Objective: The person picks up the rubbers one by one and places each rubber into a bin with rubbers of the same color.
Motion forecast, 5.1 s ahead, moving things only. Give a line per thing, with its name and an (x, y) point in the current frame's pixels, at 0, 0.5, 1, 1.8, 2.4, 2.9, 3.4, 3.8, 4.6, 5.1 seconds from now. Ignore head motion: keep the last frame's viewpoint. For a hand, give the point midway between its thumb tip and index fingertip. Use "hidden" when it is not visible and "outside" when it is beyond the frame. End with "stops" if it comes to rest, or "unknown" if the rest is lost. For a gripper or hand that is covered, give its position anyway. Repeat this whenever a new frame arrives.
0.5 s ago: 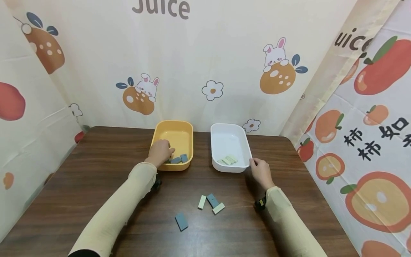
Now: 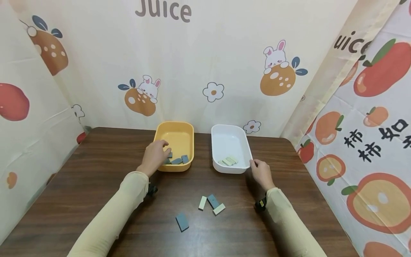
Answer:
pale green rubber: (203, 203) (203, 203) (203, 203) (203, 203) (203, 203) (203, 203) (203, 203) (202, 204) (200, 199) (205, 189)
left hand: (168, 148) (160, 150) (155, 150) (150, 153) stops
right hand: (252, 162) (252, 162) (252, 162) (255, 162) (232, 169) (214, 185) (202, 203) (201, 207) (199, 202) (204, 192)

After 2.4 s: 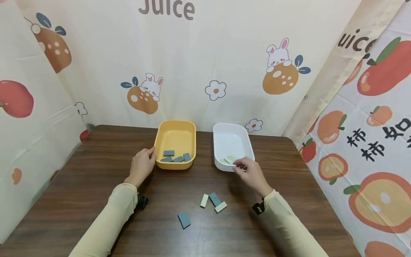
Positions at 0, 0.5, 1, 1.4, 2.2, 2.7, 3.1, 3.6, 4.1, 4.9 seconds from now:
pale green rubber: (204, 201) (204, 201) (204, 201) (204, 202) (202, 197) (207, 187) (215, 173) (223, 159) (231, 153) hidden
right hand: (234, 167) (216, 183) (204, 201) (203, 205) (201, 200) (206, 190) (214, 176) (223, 161) (231, 154) (237, 153)

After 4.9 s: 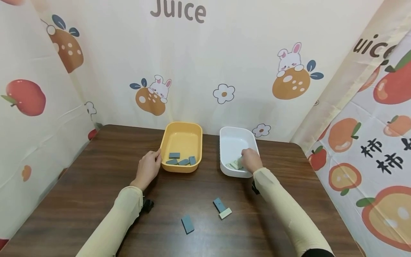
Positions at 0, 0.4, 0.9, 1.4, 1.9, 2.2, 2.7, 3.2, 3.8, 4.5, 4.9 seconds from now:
left hand: (159, 153) (160, 152) (160, 152) (159, 152) (159, 152) (159, 152) (159, 152) (161, 151) (175, 161) (188, 181) (193, 198)
right hand: (244, 158) (244, 158) (241, 155) (246, 155) (257, 155) (261, 158) (262, 163) stops

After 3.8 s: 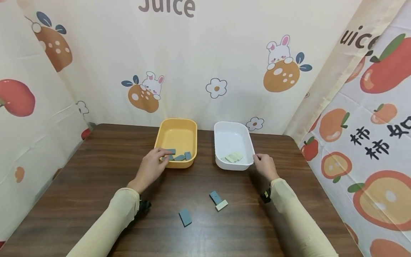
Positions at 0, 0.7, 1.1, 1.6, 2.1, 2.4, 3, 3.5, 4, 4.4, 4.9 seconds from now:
blue-gray rubber: (186, 217) (186, 217) (186, 217) (186, 217) (186, 220) (186, 220) (186, 215) (185, 205) (182, 190) (179, 178) (175, 160)
left hand: (170, 157) (183, 176) (188, 193) (192, 220) (190, 230) (189, 228) (190, 221) (189, 209) (187, 193) (186, 182) (181, 163)

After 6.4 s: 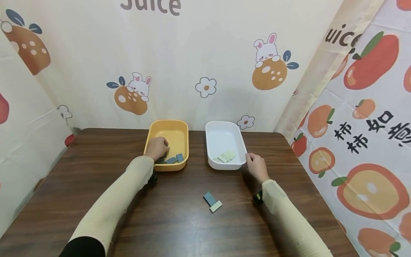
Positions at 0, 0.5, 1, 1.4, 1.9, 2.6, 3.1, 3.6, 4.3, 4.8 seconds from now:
left hand: (168, 148) (168, 147) (162, 150) (154, 155) (147, 156) stops
right hand: (247, 156) (247, 156) (246, 155) (246, 156) (246, 157) (246, 160) (226, 178) (213, 200) (210, 213) (213, 210)

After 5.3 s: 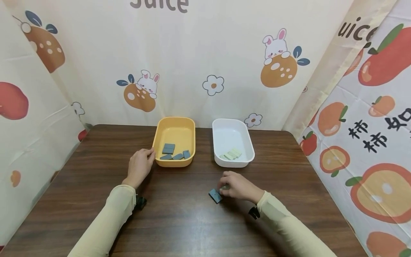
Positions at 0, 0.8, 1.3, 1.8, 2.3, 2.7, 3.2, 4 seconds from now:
pale green rubber: (225, 187) (229, 156) (227, 151) (225, 149) (223, 150) stops
right hand: (220, 193) (224, 157) (224, 153) (222, 150) (219, 152) (224, 148) (236, 151) (252, 151)

